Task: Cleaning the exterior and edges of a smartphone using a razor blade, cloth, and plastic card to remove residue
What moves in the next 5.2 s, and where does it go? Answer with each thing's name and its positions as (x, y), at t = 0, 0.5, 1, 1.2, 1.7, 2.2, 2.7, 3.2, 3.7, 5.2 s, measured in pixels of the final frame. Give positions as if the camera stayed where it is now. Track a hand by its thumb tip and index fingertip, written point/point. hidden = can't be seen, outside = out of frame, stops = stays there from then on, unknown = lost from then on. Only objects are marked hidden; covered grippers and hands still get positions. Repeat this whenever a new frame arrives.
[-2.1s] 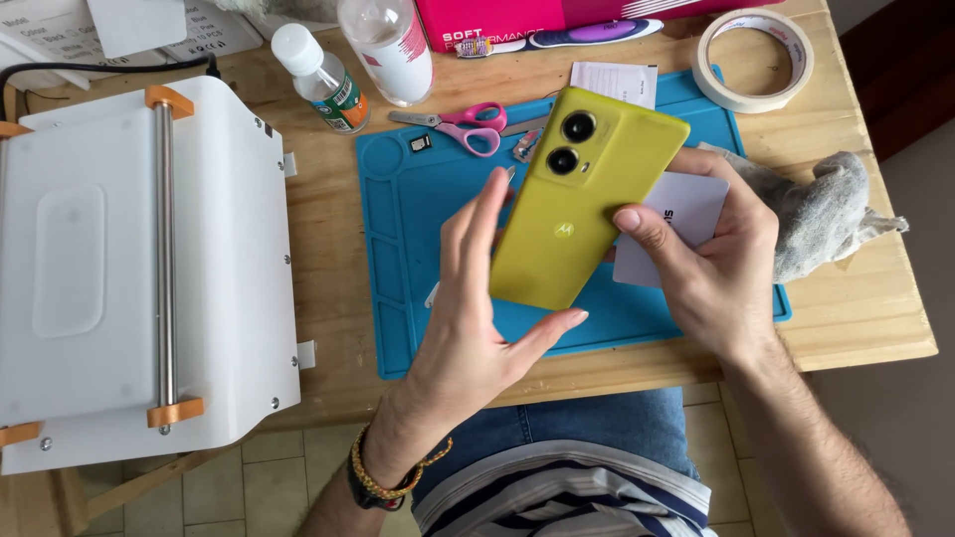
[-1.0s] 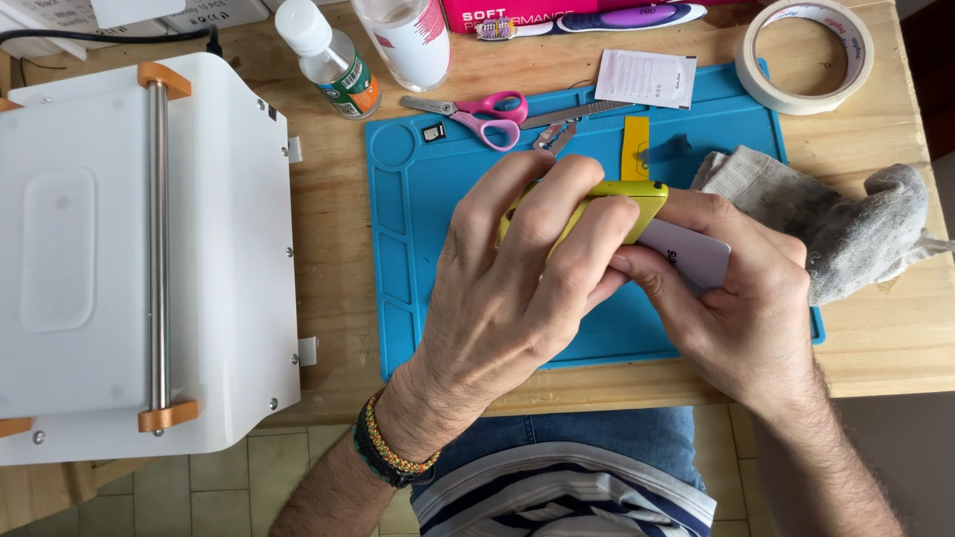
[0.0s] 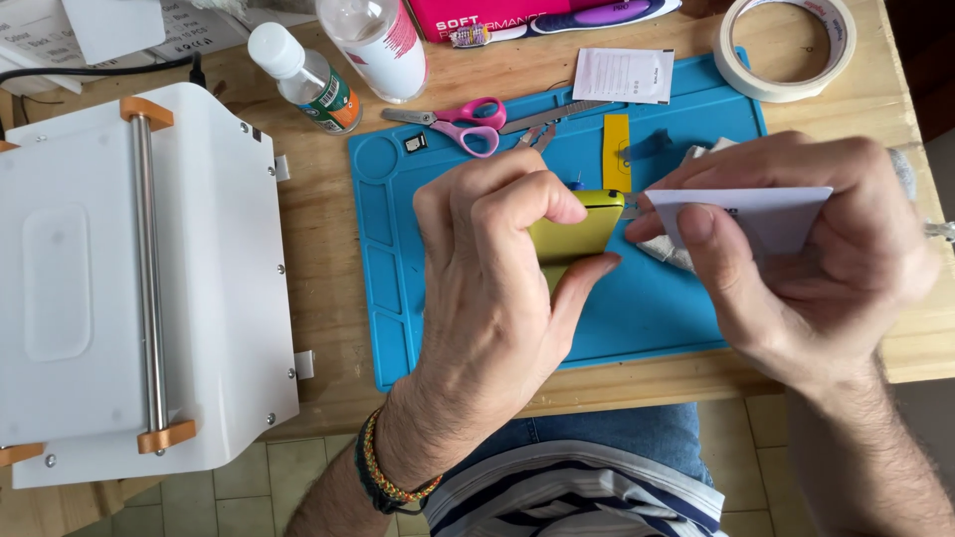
yellow-green smartphone: (575, 231) (576, 230) (573, 234) (583, 229) (570, 231) (579, 220) (568, 209) (561, 209) (571, 212) (634, 215)
white plastic card: (742, 219) (708, 215) (679, 200) (691, 205) (679, 194) (696, 185) (684, 166) (683, 167) (685, 178) (712, 246)
left hand: (609, 245)/(560, 208) (609, 251)/(562, 208) (610, 253)/(556, 211) (610, 246)/(570, 207) (605, 251)/(550, 210) (608, 247)/(565, 201) (611, 247)/(550, 181) (609, 245)/(543, 189) (614, 253)/(548, 195) (594, 212)/(623, 190)
right hand: (690, 207)/(726, 180) (679, 193)/(674, 184) (662, 210)/(643, 199) (660, 214)/(637, 194) (621, 202)/(621, 192) (636, 188)/(636, 188) (610, 178)/(611, 172) (608, 173)/(611, 175) (616, 196)/(616, 180) (693, 235)/(677, 225)

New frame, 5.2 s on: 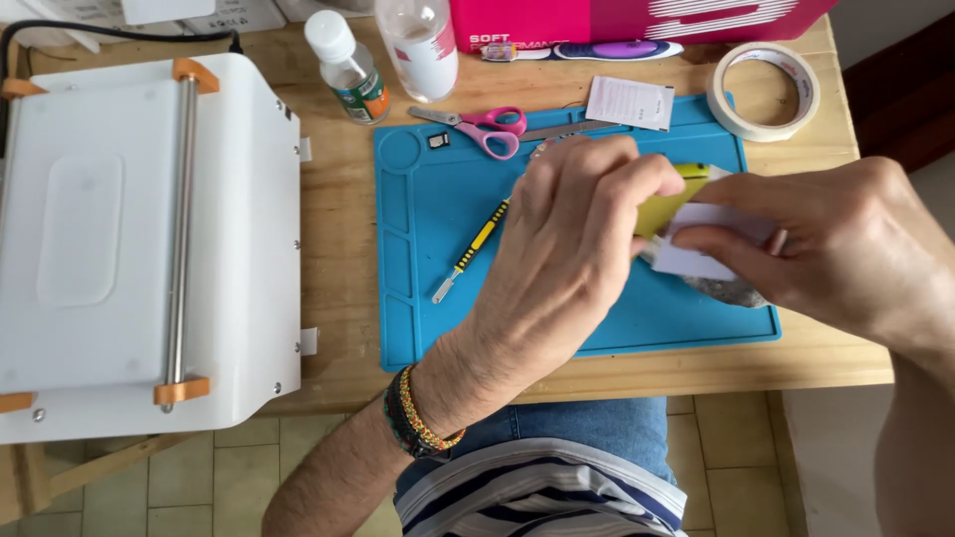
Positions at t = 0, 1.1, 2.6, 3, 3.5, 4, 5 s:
yellow-green smartphone: (660, 203) (561, 226) (714, 208) (703, 211) (709, 216) (706, 217) (663, 202)
white plastic card: (713, 242) (654, 258) (784, 250) (832, 235) (824, 221) (797, 229) (786, 220)
left hand: (618, 203)/(661, 175) (595, 245)/(555, 197) (683, 190)/(725, 178) (666, 189)/(713, 183) (674, 199)/(718, 192) (672, 198)/(716, 193) (680, 209)/(741, 173)
right hand: (698, 231)/(685, 222) (597, 241)/(610, 229) (746, 250)/(788, 258) (831, 224)/(829, 233) (801, 220)/(845, 217) (760, 231)/(792, 225) (754, 211)/(764, 206)

